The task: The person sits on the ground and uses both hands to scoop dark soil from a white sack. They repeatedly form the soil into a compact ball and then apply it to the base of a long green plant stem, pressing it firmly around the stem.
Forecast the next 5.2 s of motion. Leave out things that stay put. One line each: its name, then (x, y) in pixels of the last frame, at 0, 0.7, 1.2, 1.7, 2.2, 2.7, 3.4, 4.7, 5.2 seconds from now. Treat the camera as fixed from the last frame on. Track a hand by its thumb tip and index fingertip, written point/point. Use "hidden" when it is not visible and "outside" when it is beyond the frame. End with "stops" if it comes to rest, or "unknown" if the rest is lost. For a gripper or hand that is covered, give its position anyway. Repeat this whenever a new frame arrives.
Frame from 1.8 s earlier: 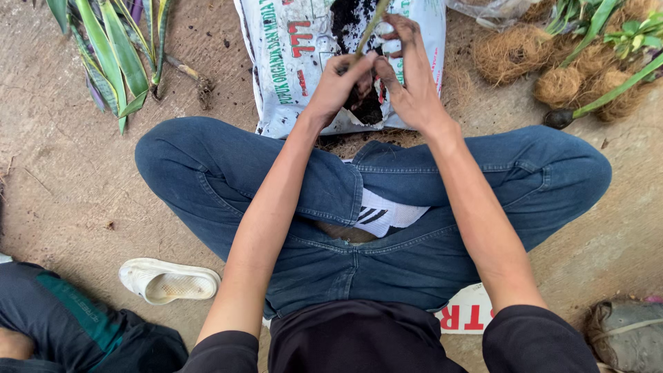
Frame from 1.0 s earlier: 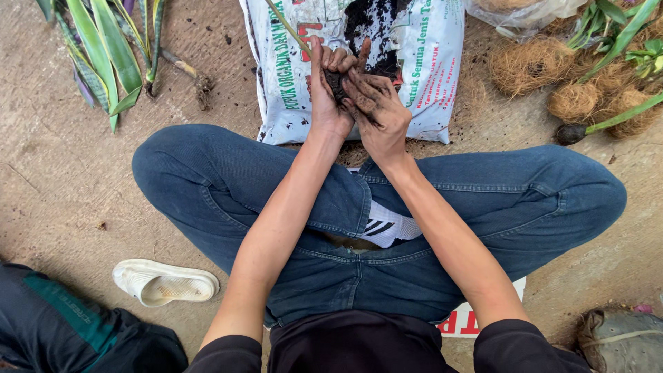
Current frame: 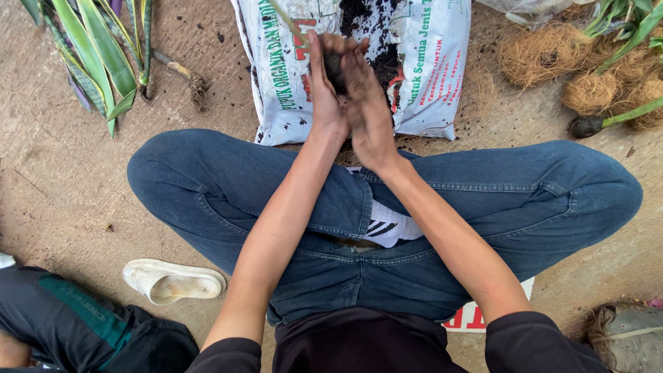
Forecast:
dark soil ball: (337, 70) (340, 76) (339, 88) (337, 87) (334, 80) (328, 86) (344, 93) (346, 95) (332, 94)
long green plant stem: (286, 19) (297, 30) (293, 33) (283, 31) (293, 34) (283, 40) (304, 47) (298, 41) (278, 39)
left hand: (308, 37)/(331, 52) (317, 32)/(336, 53) (317, 31)/(326, 64) (310, 33)/(316, 62) (300, 42)/(331, 53) (294, 32)/(311, 60) (317, 61)/(337, 81) (319, 61)/(347, 57) (298, 41)/(312, 71)
right hand: (351, 101)/(347, 58) (343, 123)/(350, 63) (344, 121)/(338, 73) (337, 122)/(325, 87) (342, 107)/(339, 86) (337, 115)/(334, 81) (347, 105)/(378, 55) (340, 96)/(332, 78) (330, 124)/(320, 83)

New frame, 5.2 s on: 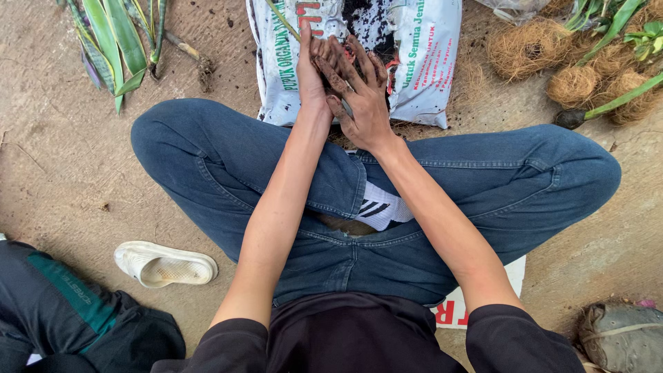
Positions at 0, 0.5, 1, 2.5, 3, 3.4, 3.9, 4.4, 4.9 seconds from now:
dark soil ball: (331, 73) (332, 68) (330, 72) (333, 77) (340, 79) (338, 71) (329, 74) (335, 59) (341, 64)
long green plant stem: (283, 20) (286, 19) (279, 20) (284, 30) (288, 29) (291, 31) (279, 31) (300, 26) (299, 26)
left hand: (301, 23)/(313, 53) (306, 24)/(326, 44) (292, 36)/(310, 63) (308, 28)/(319, 59) (313, 28)/(321, 59) (322, 31)/(355, 33) (296, 26)/(309, 59) (312, 34)/(334, 47) (317, 29)/(339, 47)
right hand: (328, 97)/(320, 58) (334, 94)/(328, 53) (330, 90)/(334, 61) (337, 84)/(334, 59) (347, 97)/(345, 52) (331, 103)/(336, 49) (330, 106)/(325, 65) (343, 93)/(344, 47) (339, 83)/(340, 52)

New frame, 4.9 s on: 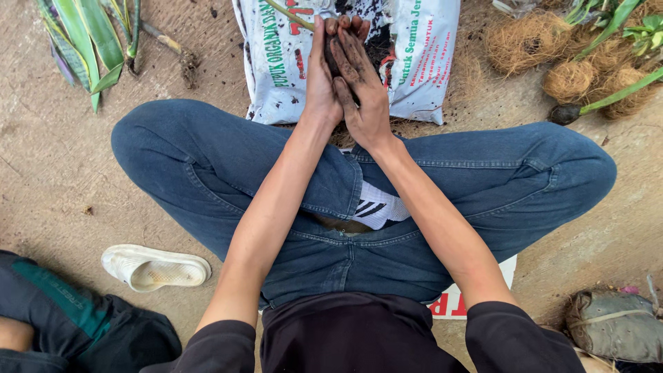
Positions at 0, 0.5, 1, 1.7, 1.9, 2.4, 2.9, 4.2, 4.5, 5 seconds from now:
dark soil ball: (336, 56) (332, 59) (357, 86) (326, 68) (333, 69) (342, 67) (366, 97) (361, 110) (373, 115) (380, 117)
long green plant stem: (290, 15) (285, 16) (307, 32) (272, 27) (283, 23) (276, 17) (328, 25) (447, 36) (441, 41) (429, 45)
left hand: (309, 18)/(333, 37) (304, 10)/(320, 40) (343, 32)/(337, 73) (300, 34)/(319, 51) (303, 35)/(335, 36) (313, 37)/(342, 32) (375, 70)/(372, 102) (394, 112)/(375, 98) (410, 124)/(384, 117) (411, 113)/(400, 124)
right hand: (335, 77)/(335, 43) (326, 88)/(328, 60) (332, 103)/(342, 54) (332, 97)/(328, 63) (329, 96)/(340, 58) (343, 79)/(349, 47) (390, 48)/(387, 17) (445, 43)/(447, 32) (438, 36)/(440, 35) (429, 36)/(434, 30)

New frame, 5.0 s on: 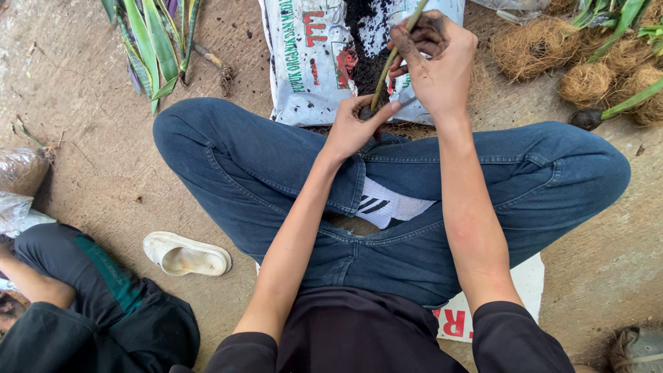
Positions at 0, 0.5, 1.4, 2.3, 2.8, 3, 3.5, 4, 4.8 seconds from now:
dark soil ball: (368, 112) (334, 92) (342, 92) (346, 87) (348, 95) (340, 88) stops
long green plant stem: (402, 44) (299, 29) (315, 43) (318, 39) (320, 45) (313, 45) (333, 51) (316, 50) (321, 54)
left hand: (394, 107)/(387, 119) (318, 64)/(333, 49) (332, 71)/(350, 49) (330, 67)/(350, 41) (331, 67)/(358, 45) (321, 63)/(341, 40) (343, 74)/(359, 53) (324, 65)/(341, 75) (328, 67)/(348, 45)
right hand: (393, 32)/(399, 28) (335, 101)/(334, 53) (327, 87)/(323, 40) (336, 90)/(331, 59) (331, 93)/(335, 55) (338, 99)/(334, 71) (333, 84)/(344, 32) (340, 87)/(349, 40) (340, 85)/(353, 38)

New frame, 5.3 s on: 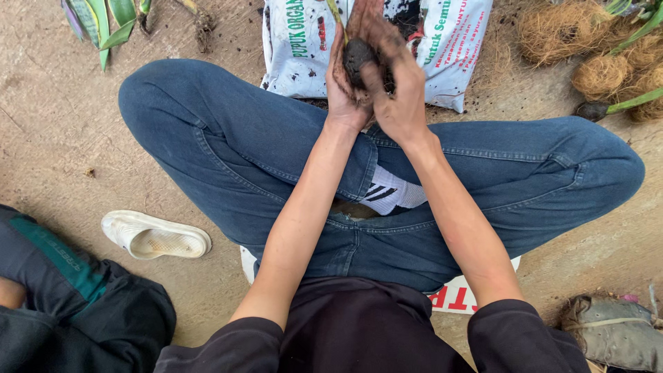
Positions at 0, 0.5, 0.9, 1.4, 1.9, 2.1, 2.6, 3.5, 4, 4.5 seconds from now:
dark soil ball: (362, 63) (368, 62) (362, 62) (364, 72) (392, 95) (393, 99) (407, 35) outside outside outside
long green plant stem: (336, 13) (347, 19) (338, 11) (337, 13) (410, 36) (433, 51) (452, 4) (460, 2) (539, 20) outside
left hand: (338, 36)/(367, 11) (335, 31)/(371, 13) (344, 30)/(362, 43) (344, 30)/(354, 57) (413, 82)/(409, 97) (421, 93)/(411, 93) (374, 31)/(376, 6) (352, 12)/(361, 5) (352, 12)/(361, 9) (343, 7)/(352, 3)
right hand: (363, 66)/(371, 27) (360, 75)/(362, 38) (361, 85)/(386, 27) (447, 34)/outside (449, 11)/outside (457, 4)/(451, 7) outside outside outside outside

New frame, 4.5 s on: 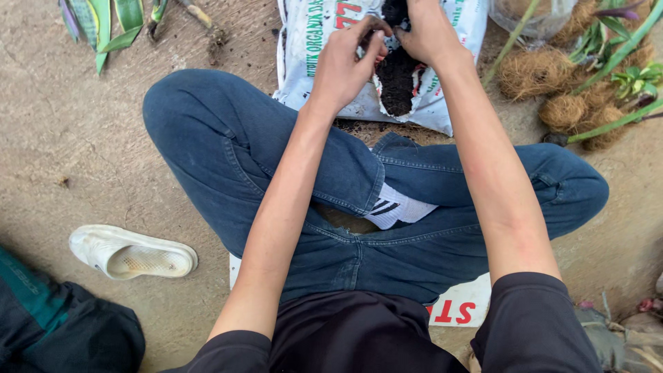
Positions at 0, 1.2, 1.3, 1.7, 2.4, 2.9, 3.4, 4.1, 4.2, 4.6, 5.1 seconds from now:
dark soil ball: (397, 12) (406, 45) (397, 45) (337, 43) (336, 31) (337, 34) (323, 32) (308, 32) (308, 33) (319, 34) (318, 34)
left hand: (382, 32)/(387, 31) (385, 38)/(400, 5) (377, 23)/(401, 8) (336, 3)/(345, 28) (329, 0)/(343, 5) (331, 2)/(341, 12) (326, 4)/(334, 11) (322, 2)/(335, 18) (320, 1)/(334, 18) (325, 5)/(338, 17) (325, 3)/(337, 19)
right hand: (392, 29)/outside (414, 42)/(412, 31) (409, 44)/(407, 31) (401, 26)/(399, 17) (394, 17)/outside (395, 68)/(391, 66) (403, 13)/(411, 12) (408, 41)/(419, 40) (407, 48)/(420, 46) (408, 24)/(404, 9) (408, 24)/(412, 5)

